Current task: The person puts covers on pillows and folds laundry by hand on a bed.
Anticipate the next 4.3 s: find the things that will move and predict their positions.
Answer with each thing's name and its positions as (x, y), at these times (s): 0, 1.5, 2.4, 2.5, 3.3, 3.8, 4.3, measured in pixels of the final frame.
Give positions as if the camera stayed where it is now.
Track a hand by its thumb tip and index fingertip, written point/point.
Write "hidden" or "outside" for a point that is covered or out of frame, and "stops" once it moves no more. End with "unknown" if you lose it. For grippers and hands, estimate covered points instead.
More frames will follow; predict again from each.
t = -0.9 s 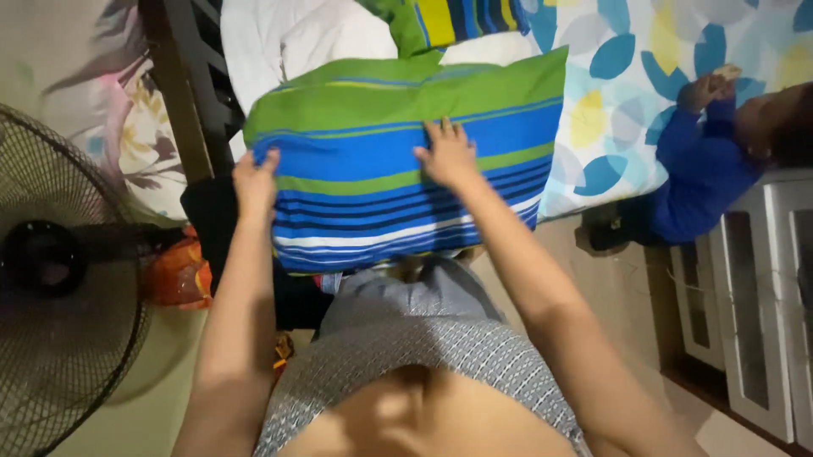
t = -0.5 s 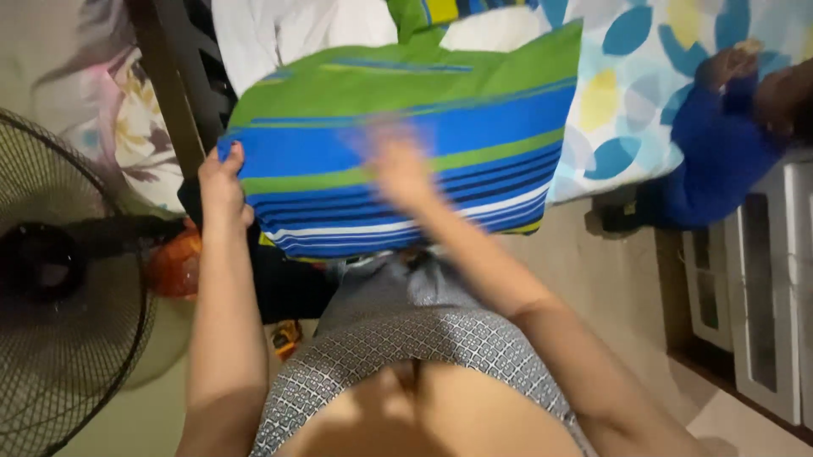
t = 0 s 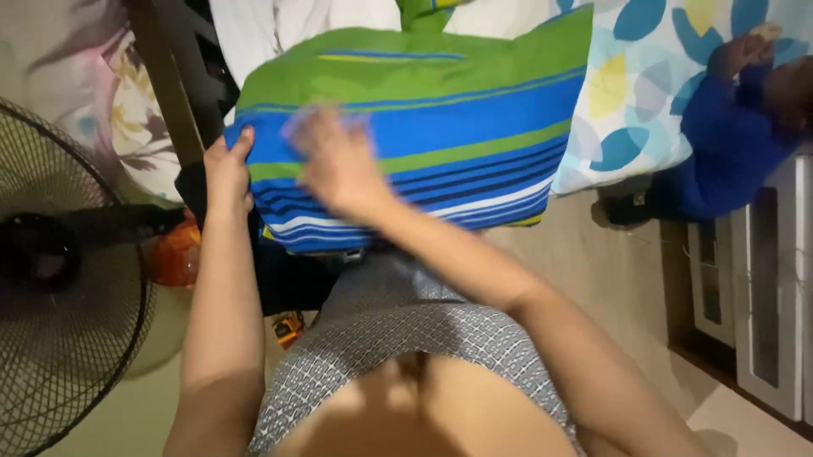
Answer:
pillow in blue and green striped cover: (409, 137) (400, 151) (401, 148) (400, 146) (409, 134) (417, 136) (399, 144)
left hand: (249, 129)/(253, 124) (212, 156)/(214, 161) (211, 140)/(207, 143) (219, 121)/(193, 114) (449, 125)/(441, 91) (260, 187)/(251, 179) (305, 248)/(315, 245)
right hand: (314, 176)/(309, 138) (496, 155)/(513, 132) (527, 137)/(545, 119) (438, 137)/(452, 104) (416, 131)/(414, 95) (558, 72)/(578, 54) (294, 111)/(294, 67)

